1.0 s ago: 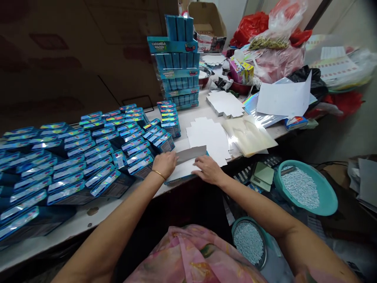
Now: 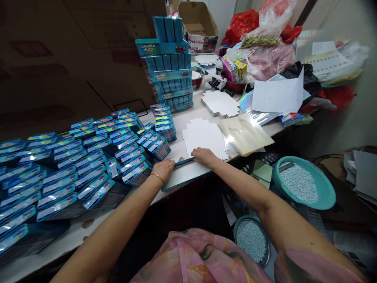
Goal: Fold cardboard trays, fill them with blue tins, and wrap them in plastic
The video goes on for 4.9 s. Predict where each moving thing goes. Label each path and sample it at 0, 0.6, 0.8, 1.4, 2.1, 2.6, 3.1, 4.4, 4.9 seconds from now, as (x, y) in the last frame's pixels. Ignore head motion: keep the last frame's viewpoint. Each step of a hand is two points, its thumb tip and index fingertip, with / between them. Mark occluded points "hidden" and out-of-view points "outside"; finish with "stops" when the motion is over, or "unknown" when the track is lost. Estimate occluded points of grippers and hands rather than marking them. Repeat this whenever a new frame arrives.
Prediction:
bunch of three blue tins: (166, 129) (166, 129) (166, 129) (166, 129) (165, 127) (183, 146) (179, 153) (182, 147) (182, 147)
pair of blue tins: (162, 115) (162, 115) (162, 115) (162, 115) (162, 115) (162, 115) (162, 115) (159, 117) (173, 109)
left hand: (172, 167)/(173, 167) (177, 165)/(177, 160) (178, 162)/(171, 153) (149, 157)/(143, 143) (163, 189)/(165, 177) (177, 179)/(175, 163) (177, 180)/(174, 162) (178, 176)/(173, 163) (178, 172)/(174, 161)
right hand: (195, 156)/(194, 155) (196, 154)/(192, 143) (183, 145)/(181, 135) (165, 138)/(159, 120) (163, 136)/(154, 118) (187, 153)/(174, 130) (185, 161)/(168, 141) (161, 124)/(156, 108) (172, 116)/(170, 91)

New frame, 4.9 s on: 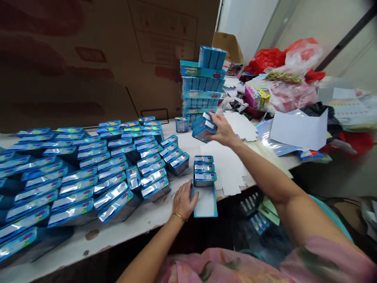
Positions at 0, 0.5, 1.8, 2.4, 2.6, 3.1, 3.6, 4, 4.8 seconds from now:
blue and white cardboard tray: (205, 197) (206, 204) (205, 199) (205, 195) (204, 191) (213, 190) stops
pair of blue tins: (204, 128) (206, 190) stops
single blue tin: (182, 125) (182, 125) (215, 147) (203, 204) stops
clear plastic bag: (268, 161) (268, 161) (268, 161) (268, 161) (268, 161) (268, 161) (265, 161) (263, 161) (237, 161)
left hand: (196, 191)/(192, 179) (196, 208)/(191, 189) (200, 205)/(193, 183) (191, 211)/(194, 200) (192, 210)/(195, 199) (202, 205)/(197, 183) (209, 190)/(205, 172) (209, 178)/(205, 172) (229, 160)/(226, 160)
right hand: (203, 136)/(206, 112) (206, 205)/(202, 178) (226, 151)/(221, 135) (215, 214)/(206, 201) (209, 214)/(200, 202) (242, 174)/(242, 166) unknown

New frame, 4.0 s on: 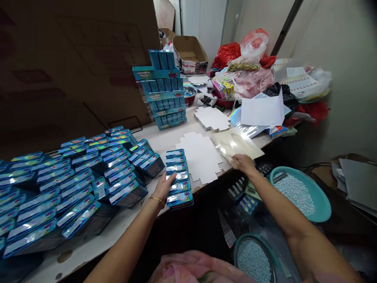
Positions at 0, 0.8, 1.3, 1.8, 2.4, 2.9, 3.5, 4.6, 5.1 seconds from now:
blue and white cardboard tray: (178, 182) (178, 182) (178, 182) (178, 182) (178, 182) (178, 182) (178, 182) (177, 180) (179, 204)
bunch of three blue tins: (176, 160) (176, 160) (176, 160) (176, 160) (176, 160) (176, 160) (176, 160) (176, 163) (176, 181)
pair of blue tins: (180, 182) (180, 182) (180, 182) (180, 182) (180, 182) (180, 182) (180, 182) (178, 185) (181, 210)
single blue tin: (180, 198) (180, 198) (180, 198) (180, 198) (180, 198) (180, 198) (180, 198) (180, 202) (185, 232)
clear plastic bag: (234, 146) (204, 151) (191, 142) (183, 125) (223, 117) (210, 132) (162, 104) (186, 146) (184, 151)
left hand: (178, 172)/(177, 169) (191, 151)/(191, 151) (176, 146)/(178, 142) (164, 133)/(156, 127) (192, 127)/(189, 124) (199, 136)/(191, 127) (156, 134)/(146, 126) (170, 148)/(172, 149) (163, 168)/(165, 172)
right hand: (233, 157)/(230, 159) (207, 142)/(211, 144) (202, 149)/(201, 150) (204, 122)/(209, 111) (258, 101)/(260, 95) (228, 116)/(229, 106) (197, 129)/(201, 121) (188, 156)/(187, 157) (187, 167)/(186, 167)

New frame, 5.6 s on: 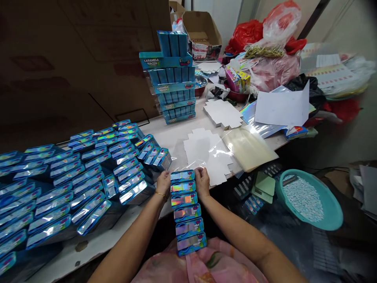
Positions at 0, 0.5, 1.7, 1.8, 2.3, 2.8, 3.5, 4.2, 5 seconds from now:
blue and white cardboard tray: (187, 212) (187, 211) (189, 200) stops
bunch of three blue tins: (184, 188) (184, 185) (188, 177) stops
pair of blue tins: (188, 221) (187, 218) (190, 205) stops
single blue tin: (191, 244) (190, 241) (189, 228) stops
left hand: (175, 172)/(172, 173) (172, 177)/(168, 165) (175, 184)/(175, 173) (172, 182)/(175, 175) (175, 172)/(174, 173) (172, 169)/(173, 171) (170, 166)/(172, 168) (171, 170)/(173, 171) (171, 179)/(170, 179)
right hand: (197, 169)/(196, 171) (197, 171)/(195, 171) (202, 182)/(203, 183) (202, 179)/(204, 176) (200, 170)/(199, 174) (198, 170)/(197, 175) (194, 168)/(193, 170) (197, 167)/(197, 172) (197, 175)/(194, 172)

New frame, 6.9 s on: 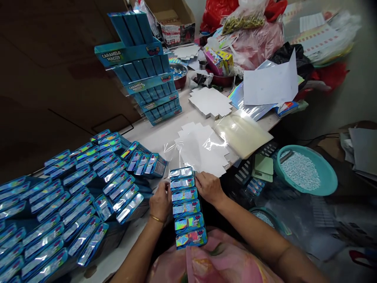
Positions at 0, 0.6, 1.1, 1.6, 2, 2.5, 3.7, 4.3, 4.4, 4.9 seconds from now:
blue and white cardboard tray: (187, 208) (187, 208) (187, 208) (185, 213) (170, 226) (168, 233) (169, 220) (168, 217) (165, 228) (171, 218)
bunch of three blue tins: (183, 184) (183, 184) (183, 184) (183, 187) (173, 198) (172, 204) (179, 199) (177, 195) (175, 202) (178, 199)
pair of blue tins: (188, 215) (188, 215) (188, 215) (185, 217) (167, 231) (163, 240) (162, 225) (162, 221) (160, 233) (162, 223)
single blue tin: (191, 238) (191, 238) (191, 238) (185, 240) (162, 258) (155, 272) (147, 249) (149, 244) (144, 259) (147, 247)
clear plastic bag: (190, 153) (192, 157) (190, 181) (188, 197) (176, 204) (175, 208) (173, 208) (172, 208) (171, 210) (174, 199)
left hand: (170, 186)/(170, 185) (172, 194)/(172, 191) (174, 221)/(173, 224) (170, 233)/(172, 233) (152, 241)/(155, 237) (149, 240)/(152, 233) (142, 233)/(147, 225) (143, 232)/(145, 225) (144, 231)/(145, 225) (144, 227)/(145, 222)
right hand: (197, 178)/(198, 180) (199, 186)/(200, 186) (208, 210)/(211, 215) (201, 225)/(204, 230) (192, 199)/(189, 191) (193, 180)/(195, 178) (190, 156)/(195, 163) (194, 157)/(195, 165) (191, 162)/(191, 173) (196, 177)/(199, 178)

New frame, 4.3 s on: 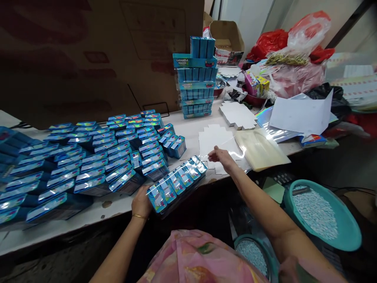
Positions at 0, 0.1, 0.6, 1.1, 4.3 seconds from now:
blue and white cardboard tray: (177, 187) (176, 188) (184, 182) (181, 183) (203, 118)
bunch of three blue tins: (190, 171) (190, 171) (196, 169) (194, 169) (212, 108)
pair of blue tins: (172, 187) (172, 189) (177, 182) (175, 183) (199, 111)
single blue tin: (157, 199) (157, 199) (163, 192) (160, 193) (191, 112)
clear plastic bag: (181, 182) (179, 183) (185, 176) (182, 177) (204, 112)
left hand: (151, 193)/(154, 189) (152, 193)/(154, 190) (154, 189)/(156, 187) (153, 193)/(153, 198) (184, 178)/(186, 176)
right hand: (214, 146)/(212, 155) (210, 150)/(206, 160) (211, 162)/(211, 166) (210, 155)/(210, 160) (230, 175)/(223, 171)

